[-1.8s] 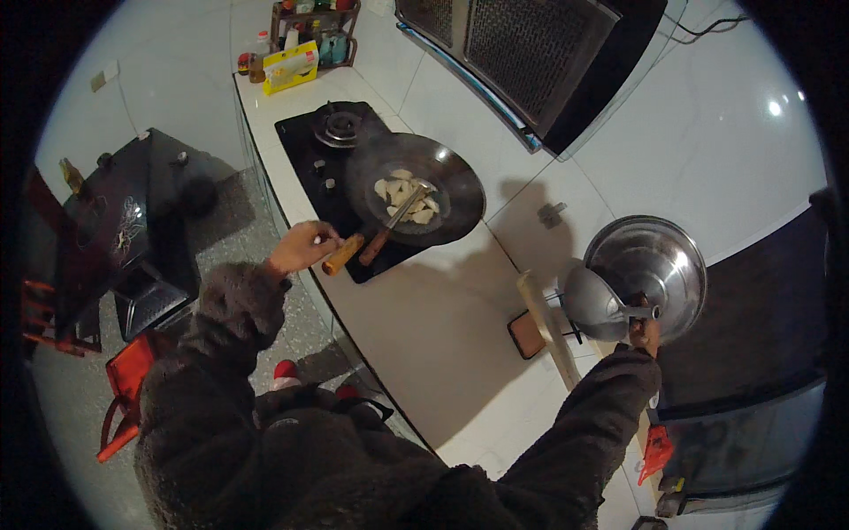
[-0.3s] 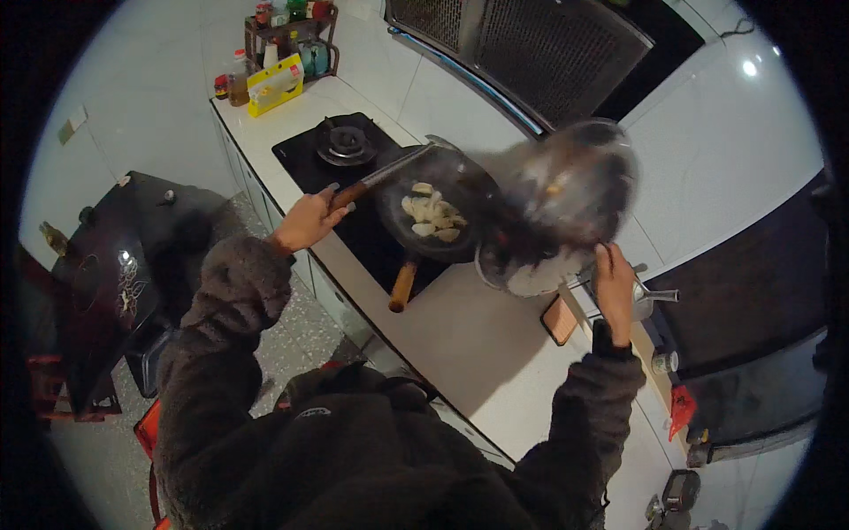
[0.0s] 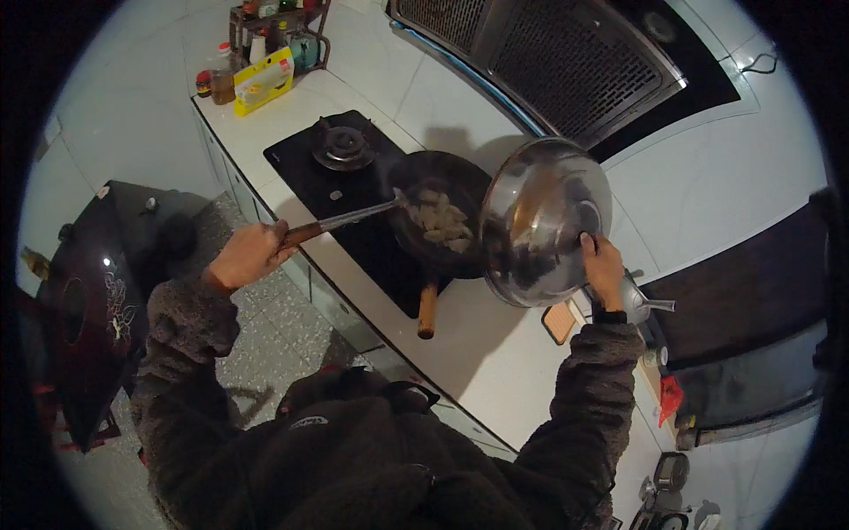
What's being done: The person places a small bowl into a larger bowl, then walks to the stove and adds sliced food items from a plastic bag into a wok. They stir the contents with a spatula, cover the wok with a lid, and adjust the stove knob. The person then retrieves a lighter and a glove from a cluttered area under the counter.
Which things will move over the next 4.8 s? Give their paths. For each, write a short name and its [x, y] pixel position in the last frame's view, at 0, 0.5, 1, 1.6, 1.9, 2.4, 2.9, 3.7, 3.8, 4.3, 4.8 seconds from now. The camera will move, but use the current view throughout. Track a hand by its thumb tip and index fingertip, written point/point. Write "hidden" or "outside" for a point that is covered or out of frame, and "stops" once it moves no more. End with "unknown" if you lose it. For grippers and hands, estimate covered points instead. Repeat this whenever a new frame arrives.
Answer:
steel wok lid: [545, 221] [553, 242] [534, 246] [448, 211] [452, 215] [450, 208] stops
metal spatula with wooden handle: [340, 220] [382, 197] [381, 178] [318, 169] [340, 176] [429, 183] [457, 211] [447, 219] [448, 218] [448, 211] [455, 209]
left hand: [292, 251]/[281, 235] [345, 217]/[339, 203] [331, 207]/[319, 196] [278, 230]/[266, 230] [297, 236]/[285, 233] [381, 224]/[369, 216] [415, 234]/[404, 225] [401, 239]/[393, 233] [388, 229]/[387, 228] [352, 232]/[365, 222] [353, 226]/[356, 226]
right hand: [586, 235]/[591, 244] [591, 268]/[594, 279] [573, 259]/[577, 268] [474, 190]/[476, 193] [469, 196]/[480, 201] [463, 190]/[479, 197] [503, 274]/[508, 275] [511, 312]/[512, 316] [509, 313]/[510, 316] [487, 291]/[503, 260] [425, 227]/[428, 210]

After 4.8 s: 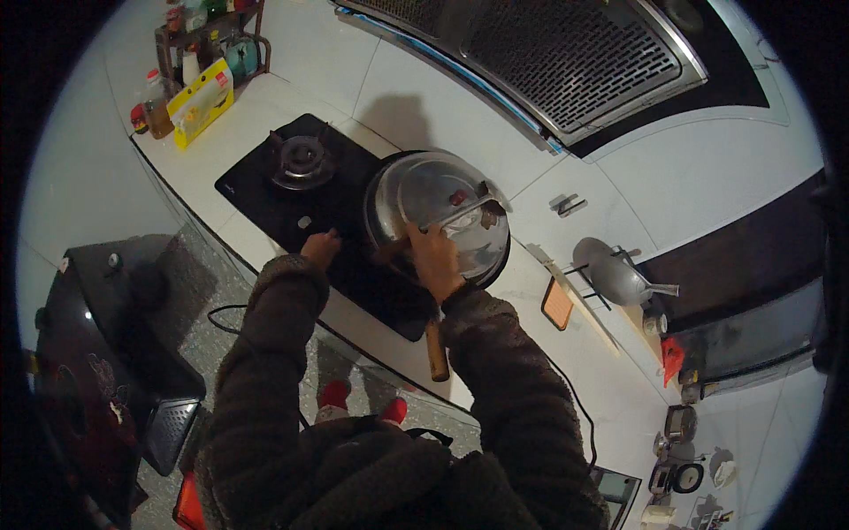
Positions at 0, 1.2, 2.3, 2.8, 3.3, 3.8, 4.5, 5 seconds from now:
metal spatula with wooden handle: [444, 223] [434, 239] stops
stove control knob: [330, 236] [328, 241] [328, 241] [328, 241] [328, 241] [344, 224] stops
left hand: [329, 247]/[332, 246] [317, 264]/[313, 244] outside outside outside outside outside outside
right hand: [412, 245]/[413, 226] [483, 281]/[470, 246] [370, 441]/[356, 426] [253, 484]/[240, 479] [294, 321]/[295, 313] [341, 227]/[353, 216] [339, 224]/[342, 214] [341, 225]/[342, 215]

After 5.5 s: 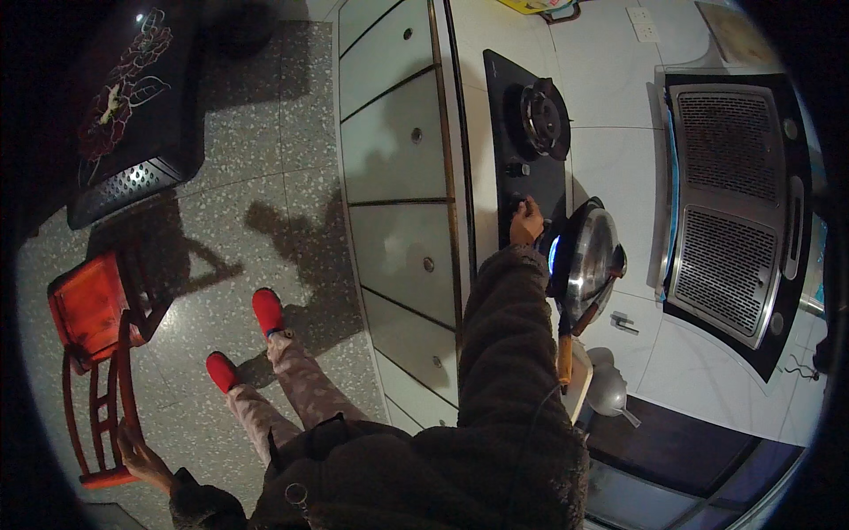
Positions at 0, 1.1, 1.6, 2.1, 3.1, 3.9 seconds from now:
stove control knob: [524, 204] [524, 204] [525, 203] [525, 204] [523, 239] hidden
left hand: [126, 431]/[118, 423] [140, 440]/[136, 433] [149, 451]/[142, 443] [145, 440]/[137, 432] [150, 488]/[143, 478] outside
right hand: [522, 202]/[528, 196] [521, 201]/[527, 195] [523, 199]/[530, 192] [522, 202]/[527, 193] [480, 247]/[496, 231] unknown

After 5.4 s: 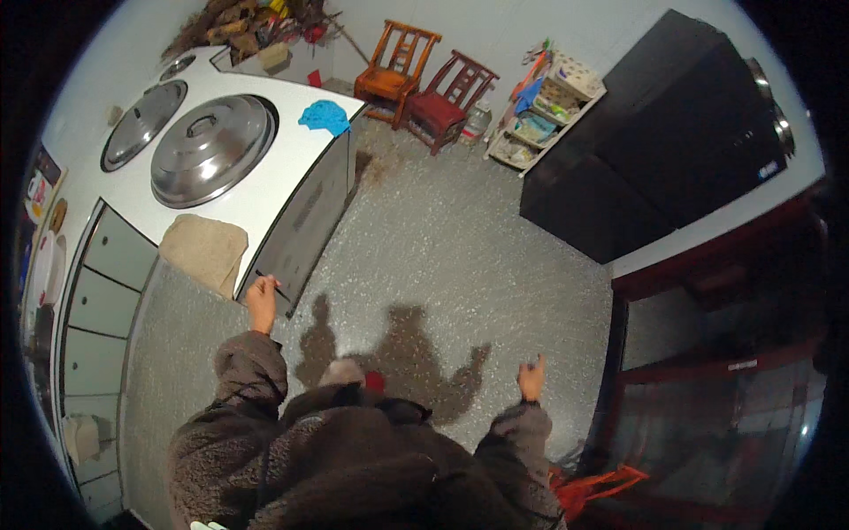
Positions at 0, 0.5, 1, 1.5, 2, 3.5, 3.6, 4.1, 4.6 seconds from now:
long orange and blue lighter: hidden hidden hidden hidden hidden [434, 53] [419, 58] [376, 120] [378, 123]
left hand: [269, 276]/[275, 286] [343, 180]/[335, 190] [401, 118]/[396, 123] [386, 103]/[384, 111] [387, 111]/[384, 119] [437, 63]/[433, 66] [433, 56]/[431, 59] [383, 120]/[388, 124] [381, 122]/[386, 126]
right hand: [521, 369]/[536, 358] [519, 225]/[526, 215] [533, 158]/[531, 159] [529, 90]/[527, 93] [528, 88]/[534, 87] [456, 64]/[454, 67] [444, 69]/[442, 73] [421, 79]/[416, 84] [404, 75]/[400, 79]

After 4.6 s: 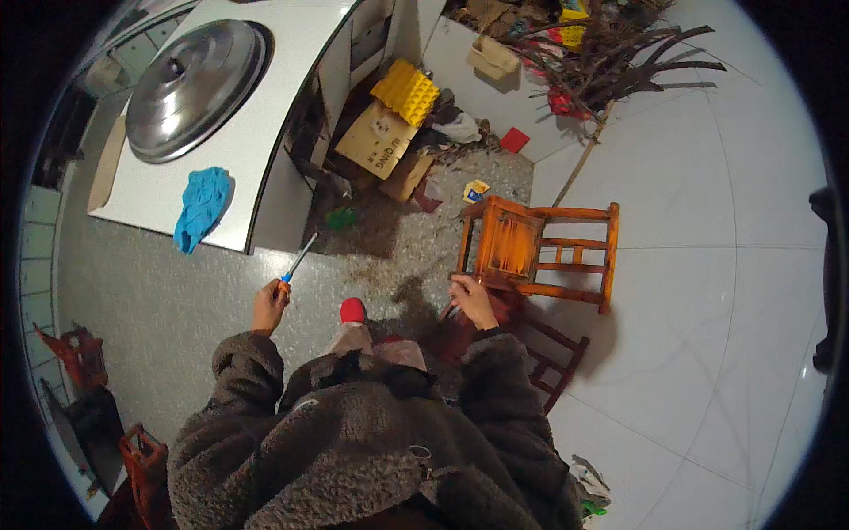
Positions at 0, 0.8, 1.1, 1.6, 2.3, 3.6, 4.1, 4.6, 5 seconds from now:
long orange and blue lighter: [287, 278] [341, 263] [377, 180] [403, 122] [381, 140] [344, 147] [347, 164] [354, 154] [360, 147]
left hand: [285, 284]/[287, 291] [344, 265]/[343, 267] [392, 176]/[398, 179] [417, 114]/[424, 121] [417, 173]/[412, 174] [361, 169]/[361, 168] [353, 167]/[362, 160] [371, 155]/[372, 159] [379, 150]/[377, 154]
right hand: [454, 284]/[454, 277] [496, 239]/[492, 236] [475, 182]/[470, 181] [441, 114]/[433, 128] [411, 139]/[398, 140] [367, 151]/[356, 150] [373, 166]/[362, 161] [454, 101]/[455, 103] [452, 112]/[449, 116]

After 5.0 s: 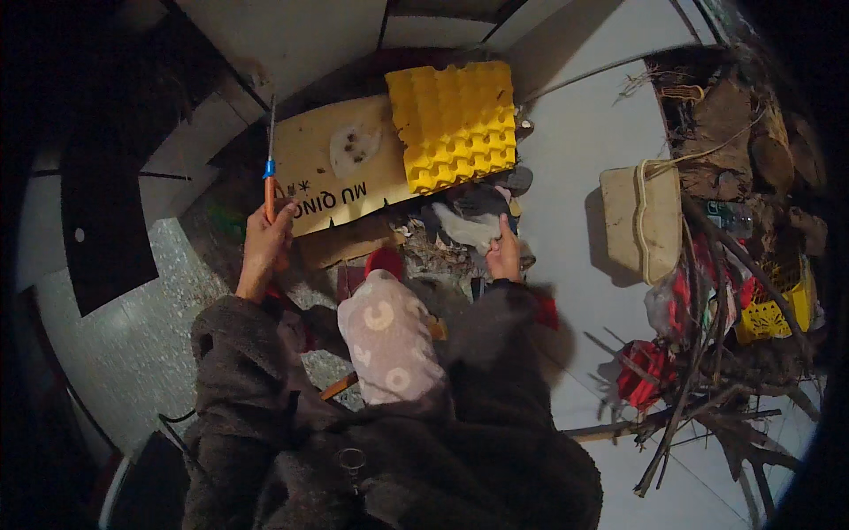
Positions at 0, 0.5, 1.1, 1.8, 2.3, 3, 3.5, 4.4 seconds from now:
long orange and blue lighter: [269, 172] [259, 171] [227, 181] [236, 184] [259, 183] [257, 186] stops
translucent white plastic bag: [471, 225] [473, 162] [497, 119] [337, 99] stops
blue and black work glove: [427, 226] [427, 226] [427, 226] [427, 226] [427, 226] [427, 226] [406, 225] [464, 167]
left hand: [293, 203]/[292, 204] [286, 204]/[282, 211] [253, 215]/[255, 222] [262, 217]/[262, 221] [280, 214]/[279, 221] [281, 216]/[277, 222] [273, 218]/[271, 225] [274, 221]/[270, 228]
right hand: [501, 222]/[495, 220] [546, 205]/[551, 168] [630, 122]/[620, 86] [404, 100]/[398, 80] [477, 196]/[472, 203] [459, 237]/[466, 233] [405, 244]/[418, 236] [458, 179]/[489, 165]

